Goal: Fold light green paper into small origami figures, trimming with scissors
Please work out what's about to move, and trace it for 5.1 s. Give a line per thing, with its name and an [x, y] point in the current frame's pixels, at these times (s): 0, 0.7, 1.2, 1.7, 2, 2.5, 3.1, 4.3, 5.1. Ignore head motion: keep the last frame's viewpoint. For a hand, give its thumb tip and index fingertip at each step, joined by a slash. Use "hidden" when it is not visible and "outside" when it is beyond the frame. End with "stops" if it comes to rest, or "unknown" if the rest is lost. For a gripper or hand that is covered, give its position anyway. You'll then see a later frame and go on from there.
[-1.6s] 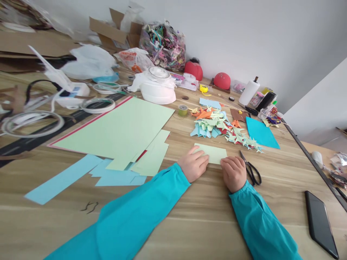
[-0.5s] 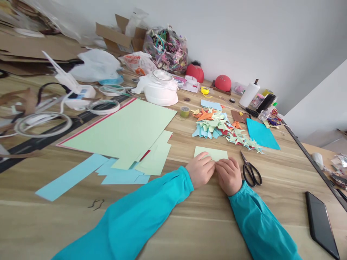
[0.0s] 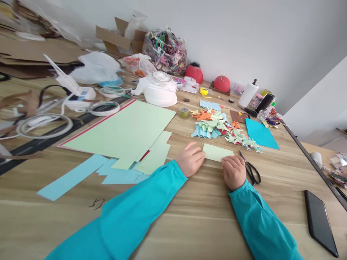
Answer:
light green paper sheet: [217, 153] [211, 155] [206, 152] [206, 154] [212, 155] [217, 152] [214, 157] [213, 170] [211, 168]
left hand: [203, 156]/[203, 160] [213, 166]/[211, 169] [202, 158]/[205, 160] [214, 167]/[214, 166] [210, 163]/[209, 164] [191, 145]/[194, 143] [210, 156]/[212, 154] [218, 166]/[217, 163] [214, 162]/[213, 161]
right hand: [225, 164]/[220, 163] [218, 169]/[212, 168] [229, 161]/[226, 163] [217, 168]/[212, 169] [222, 166]/[216, 165] [230, 161]/[228, 161] [227, 161]/[226, 160] [226, 162]/[223, 166] [224, 164]/[223, 174]

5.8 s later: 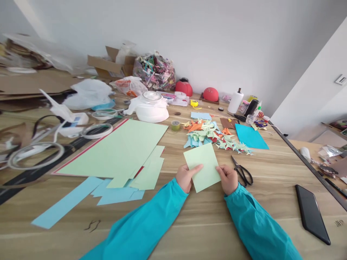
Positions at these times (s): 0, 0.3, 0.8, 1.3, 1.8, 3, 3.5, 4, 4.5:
light green paper sheet: [202, 167] [206, 165] [201, 159] [191, 154] stops
black-handled scissors: [241, 171] [241, 171] [241, 171] [237, 170] [231, 158] [217, 176] stops
left hand: [204, 165]/[203, 163] [208, 161]/[210, 160] [203, 157]/[201, 154] [191, 154]/[190, 149] [191, 151]/[189, 146] [195, 152]/[193, 148] [197, 152]/[193, 149] stops
right hand: [216, 167]/[214, 171] [221, 166]/[218, 167] [230, 165]/[228, 164] [240, 175]/[237, 170] [231, 166]/[228, 158] [219, 168]/[207, 164] stops

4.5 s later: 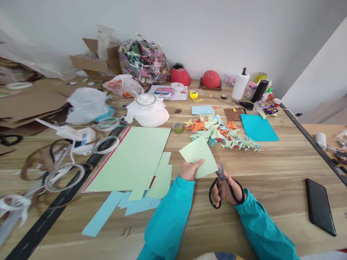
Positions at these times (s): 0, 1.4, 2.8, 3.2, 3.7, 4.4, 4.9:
light green paper sheet: [199, 157] [201, 159] [201, 161] [202, 160] [200, 161] [201, 161] [205, 167]
left hand: [205, 159]/[198, 151] [199, 157]/[197, 157] [200, 158]/[198, 154] [201, 157]/[198, 155] [200, 158]/[198, 154] [201, 158]/[198, 155] [203, 163]/[204, 161]
right hand: [228, 176]/[214, 167] [235, 168]/[214, 164] [231, 170]/[213, 167] [233, 168]/[214, 165] stops

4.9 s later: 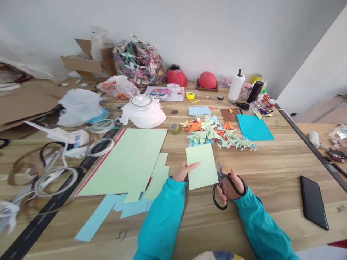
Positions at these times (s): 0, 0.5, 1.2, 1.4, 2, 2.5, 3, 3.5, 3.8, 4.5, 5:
light green paper sheet: [202, 167] [202, 170] [201, 169] [201, 169] [200, 168] [204, 171] [205, 173] [205, 176] [205, 175] [205, 173] [207, 176]
left hand: [200, 163]/[201, 162] [198, 164]/[201, 161] [201, 162]/[199, 158] [201, 161]/[198, 157] [200, 160]/[197, 156] [203, 163]/[200, 157] [204, 165]/[202, 159] [203, 164]/[203, 160] [203, 163]/[203, 160] [201, 162]/[202, 159] [205, 164]/[205, 160]

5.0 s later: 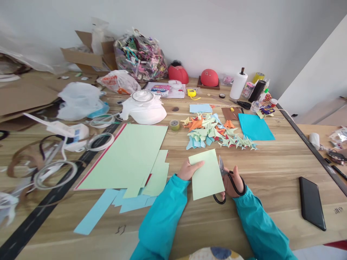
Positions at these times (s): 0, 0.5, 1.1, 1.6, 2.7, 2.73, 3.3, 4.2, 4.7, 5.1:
light green paper sheet: [207, 174] [207, 177] [208, 180] [209, 179] [209, 182] [209, 182] [210, 185] [208, 187] [207, 178] [206, 170]
black-handled scissors: [227, 178] [228, 178] [228, 179] [229, 178] [229, 177] [229, 177] [230, 177] [229, 177] [236, 170] [236, 168]
left hand: [205, 162]/[206, 159] [206, 163]/[206, 159] [206, 162]/[208, 161] [205, 161]/[207, 162] [207, 164]/[209, 163] [206, 163]/[208, 163] [208, 168]/[210, 168] [209, 170]/[211, 169] [204, 163]/[205, 161] [200, 158]/[201, 158]
right hand: [234, 164]/[214, 165] [234, 164]/[214, 164] [233, 165]/[213, 169] [234, 164]/[214, 164] [237, 165]/[217, 163] [237, 165]/[217, 162] [236, 166]/[216, 163] [237, 165]/[217, 165] [246, 160]/[229, 153] [243, 159]/[231, 153]

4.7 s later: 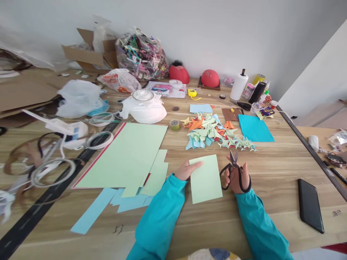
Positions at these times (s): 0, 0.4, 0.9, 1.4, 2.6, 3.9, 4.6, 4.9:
light green paper sheet: [205, 178] [205, 171] [203, 179] [201, 188] [162, 176] [159, 177] stops
small light green paper square: hidden hidden hidden [193, 210] [218, 181] [209, 166] [207, 174] [207, 173]
black-handled scissors: [235, 171] [235, 169] [248, 180] [253, 180] [258, 180] stops
left hand: [203, 163]/[204, 161] [200, 158]/[201, 158] [202, 172]/[200, 162] [196, 184]/[197, 173] [152, 173]/[153, 164] [202, 172]/[205, 167] [205, 178]/[208, 180] [205, 179]/[209, 180]
right hand: [245, 161]/[229, 154] [242, 161]/[230, 154] [244, 180]/[249, 172] [252, 183]/[256, 177] [232, 180]/[226, 175] [217, 179]/[214, 168] [223, 175]/[217, 168] [221, 180]/[213, 180]

